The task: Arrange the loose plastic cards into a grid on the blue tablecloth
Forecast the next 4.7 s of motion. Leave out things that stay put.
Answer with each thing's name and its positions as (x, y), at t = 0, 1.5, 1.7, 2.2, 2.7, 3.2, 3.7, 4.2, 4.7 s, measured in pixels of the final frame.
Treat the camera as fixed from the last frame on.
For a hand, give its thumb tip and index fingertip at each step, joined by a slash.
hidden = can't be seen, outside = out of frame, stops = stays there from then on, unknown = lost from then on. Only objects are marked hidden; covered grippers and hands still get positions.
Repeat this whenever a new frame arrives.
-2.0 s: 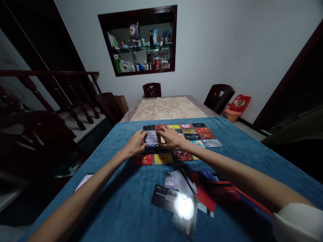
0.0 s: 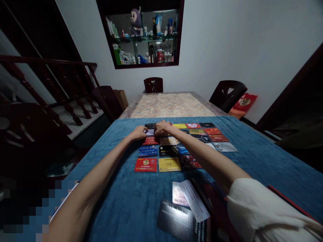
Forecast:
black card with white text: (175, 220) (175, 220) (175, 220) (175, 220) (175, 220) (169, 220) (170, 222) (173, 206) (169, 197)
left hand: (144, 136)/(148, 132) (144, 136)/(148, 133) (144, 135)/(148, 132) (152, 145)/(155, 145) (167, 192)/(172, 188) (167, 235)/(174, 215) (167, 232)/(175, 216) (162, 208)/(166, 210) (158, 200)/(167, 193)
right hand: (157, 135)/(156, 131) (158, 134)/(158, 130) (161, 134)/(160, 131) (167, 144)/(166, 145) (176, 196)/(172, 184) outside/(172, 210) outside/(172, 213) (187, 215)/(177, 210) (184, 208)/(180, 204)

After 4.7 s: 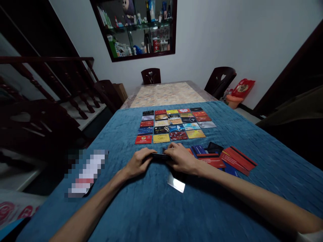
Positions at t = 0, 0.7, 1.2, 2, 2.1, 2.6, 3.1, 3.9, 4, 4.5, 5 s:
black card with white text: (159, 157) (160, 155) (157, 152) (160, 146) (160, 144) (160, 126) (153, 111) (148, 111) stops
left hand: (151, 157)/(157, 153) (151, 156)/(156, 152) (149, 154)/(154, 149) (152, 151)/(156, 139) (154, 149)/(156, 137) (152, 130)/(157, 121) (146, 116)/(151, 111) (143, 114)/(146, 113) stops
right hand: (169, 162)/(166, 160) (168, 158)/(161, 151) (166, 150)/(161, 147) (168, 148)/(162, 140) (166, 148)/(162, 139) (164, 132)/(161, 122) (158, 116)/(156, 109) (153, 113)/(152, 110) (153, 113)/(152, 110) (154, 114)/(153, 113) (154, 114)/(153, 113)

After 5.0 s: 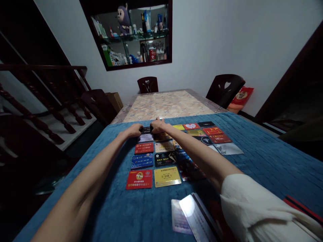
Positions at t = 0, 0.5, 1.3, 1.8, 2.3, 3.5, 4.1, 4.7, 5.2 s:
red card with black stripe: outside outside outside outside outside outside outside (260, 217) (256, 210)
left hand: (139, 134)/(144, 131) (139, 133)/(143, 130) (138, 133)/(143, 130) (139, 131)/(142, 129) (162, 133)/(162, 136) outside/(248, 226) outside/(251, 234) (234, 210)/(238, 220) (228, 203)/(236, 209)
right hand: (154, 132)/(152, 129) (154, 131)/(152, 129) (154, 130)/(152, 128) (168, 128)/(163, 124) (190, 138)/(188, 139) outside/(265, 222) outside/(259, 222) (270, 219)/(261, 220) (268, 213)/(267, 217)

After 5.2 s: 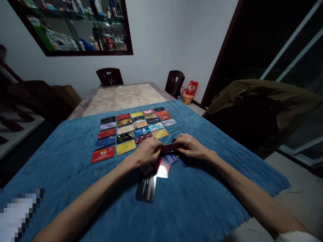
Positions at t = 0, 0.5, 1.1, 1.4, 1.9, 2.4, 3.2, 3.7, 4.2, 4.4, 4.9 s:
red card with black stripe: (170, 147) (170, 144) (168, 140) (168, 143) (168, 145) (166, 144) (167, 140) (166, 140) (152, 136) (139, 134) (109, 131)
left hand: (159, 149)/(163, 152) (162, 148)/(167, 150) (162, 144)/(167, 139) (159, 144)/(164, 134) (157, 147)/(163, 144) (155, 145)/(162, 141) (160, 146)/(162, 136) (158, 143)/(162, 135) (145, 140)/(149, 131) (133, 139)/(137, 129) (105, 138)/(110, 130)
right hand: (176, 148)/(175, 150) (175, 143)/(173, 141) (175, 142)/(173, 143) (177, 141)/(172, 142) (174, 144)/(169, 141) (171, 147)/(166, 138) (173, 143)/(170, 134) (172, 145)/(169, 134) (162, 140)/(157, 129) (151, 137)/(145, 127) (123, 135)/(118, 125)

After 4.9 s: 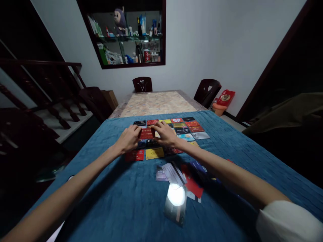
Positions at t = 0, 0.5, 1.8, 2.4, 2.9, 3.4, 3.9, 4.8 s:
red card with black stripe: (146, 134) (139, 133) (138, 135) (138, 135) (141, 136) stops
left hand: (138, 139)/(143, 132) (132, 138)/(135, 134) (132, 139)/(135, 138) (132, 139)/(135, 137) (138, 134)/(139, 134) (157, 140)/(158, 142) (182, 163)/(191, 162) (186, 171)/(197, 167)
right hand: (154, 139)/(150, 128) (146, 136)/(144, 132) (145, 138)/(144, 137) (146, 136)/(146, 135) (159, 132)/(159, 133) (178, 139)/(179, 141) (198, 157)/(197, 159) (200, 181)/(202, 171)

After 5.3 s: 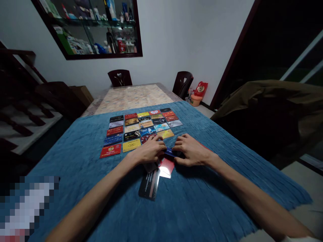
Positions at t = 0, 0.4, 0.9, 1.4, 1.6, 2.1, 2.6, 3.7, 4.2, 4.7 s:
dark blue card: (170, 153) (169, 145) (169, 142) (166, 142) (165, 141) (165, 140) (163, 141) (123, 138) (113, 139) (112, 141)
left hand: (162, 153)/(166, 154) (159, 147)/(166, 148) (157, 144)/(165, 141) (157, 141)/(163, 139) (156, 140)/(162, 138) (155, 140)/(162, 135) (154, 145)/(159, 136) (116, 145)/(121, 134) (106, 145)/(111, 137) (105, 147)/(111, 141)
right hand: (173, 159)/(174, 156) (175, 146)/(171, 146) (174, 144)/(169, 140) (172, 145)/(168, 136) (172, 144)/(168, 135) (174, 142)/(170, 135) (171, 144)/(165, 134) (134, 142)/(129, 131) (123, 142)/(121, 136) (122, 143)/(120, 138)

